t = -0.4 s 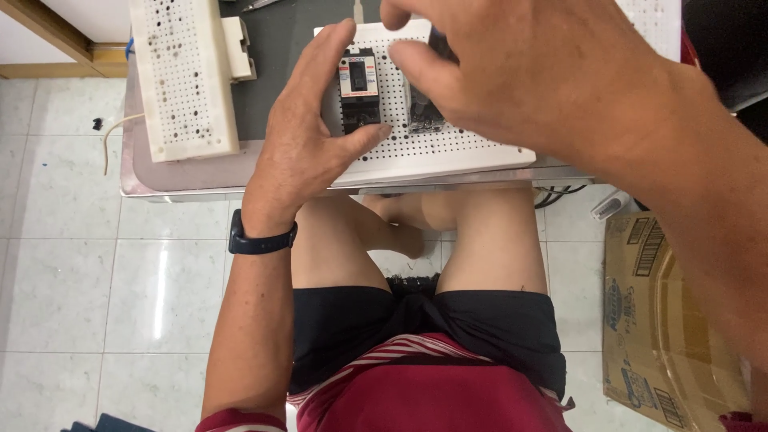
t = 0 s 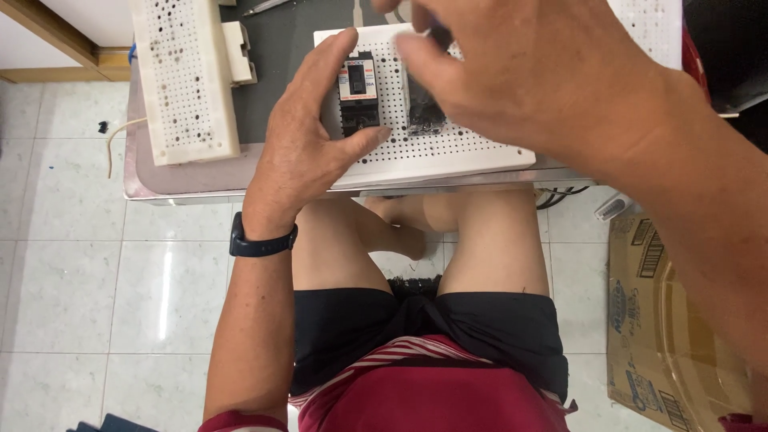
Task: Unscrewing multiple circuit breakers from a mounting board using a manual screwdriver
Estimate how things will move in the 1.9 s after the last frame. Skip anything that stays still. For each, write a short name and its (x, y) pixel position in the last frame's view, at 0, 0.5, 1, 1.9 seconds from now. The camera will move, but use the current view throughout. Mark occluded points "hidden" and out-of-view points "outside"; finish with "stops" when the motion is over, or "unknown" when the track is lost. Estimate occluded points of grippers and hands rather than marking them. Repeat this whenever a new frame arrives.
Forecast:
blue-handled screwdriver: (441, 45) (443, 42) (449, 34) (428, 33)

